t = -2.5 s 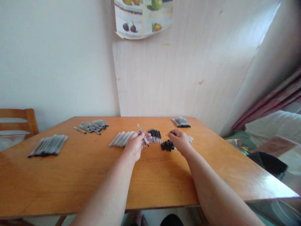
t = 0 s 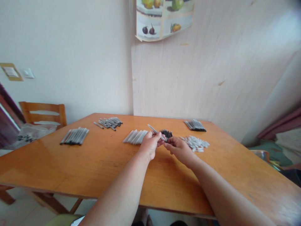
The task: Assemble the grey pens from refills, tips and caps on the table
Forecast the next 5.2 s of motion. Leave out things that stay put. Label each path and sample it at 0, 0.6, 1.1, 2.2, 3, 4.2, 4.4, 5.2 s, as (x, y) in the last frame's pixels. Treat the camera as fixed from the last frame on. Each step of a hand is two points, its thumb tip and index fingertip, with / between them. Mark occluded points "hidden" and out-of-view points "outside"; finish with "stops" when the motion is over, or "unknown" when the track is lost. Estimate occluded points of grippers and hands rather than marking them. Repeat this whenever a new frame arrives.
translucent grey pen barrel: (157, 132) (157, 132) (156, 132) (151, 132) (155, 132) (135, 128) (136, 128) (143, 128)
black ink refill: hidden hidden hidden hidden (169, 141) (172, 132) (171, 135) hidden
small black pen tip: (166, 142) (166, 142) (166, 142) (180, 141) hidden hidden hidden hidden
left hand: (162, 132)/(159, 134) (162, 133)/(159, 134) (162, 132)/(159, 134) (157, 132)/(155, 134) (161, 133)/(158, 134) (137, 125)/(138, 127) (138, 127)/(139, 127) (147, 129)/(145, 129)
right hand: (166, 144)/(167, 145) (166, 144)/(167, 145) (166, 143)/(167, 145) (181, 143)/(181, 143) (173, 143)/(171, 145) (180, 139)/(180, 142) (179, 139)/(179, 142) (172, 142)/(175, 143)

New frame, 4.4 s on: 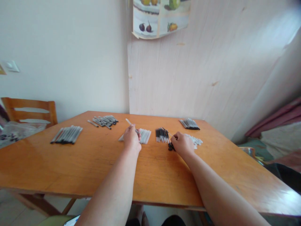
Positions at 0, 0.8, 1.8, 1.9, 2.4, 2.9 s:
translucent grey pen barrel: (132, 126) (139, 126) (141, 126) (139, 123) (121, 130) (123, 134)
left hand: (134, 125)/(135, 126) (143, 127)/(141, 127) (142, 129)/(142, 127) (140, 126)/(140, 124) (121, 134)/(121, 133) (123, 137)/(123, 137)
right hand: (174, 137)/(174, 140) (167, 140)/(170, 141) (171, 135)/(171, 136) stops

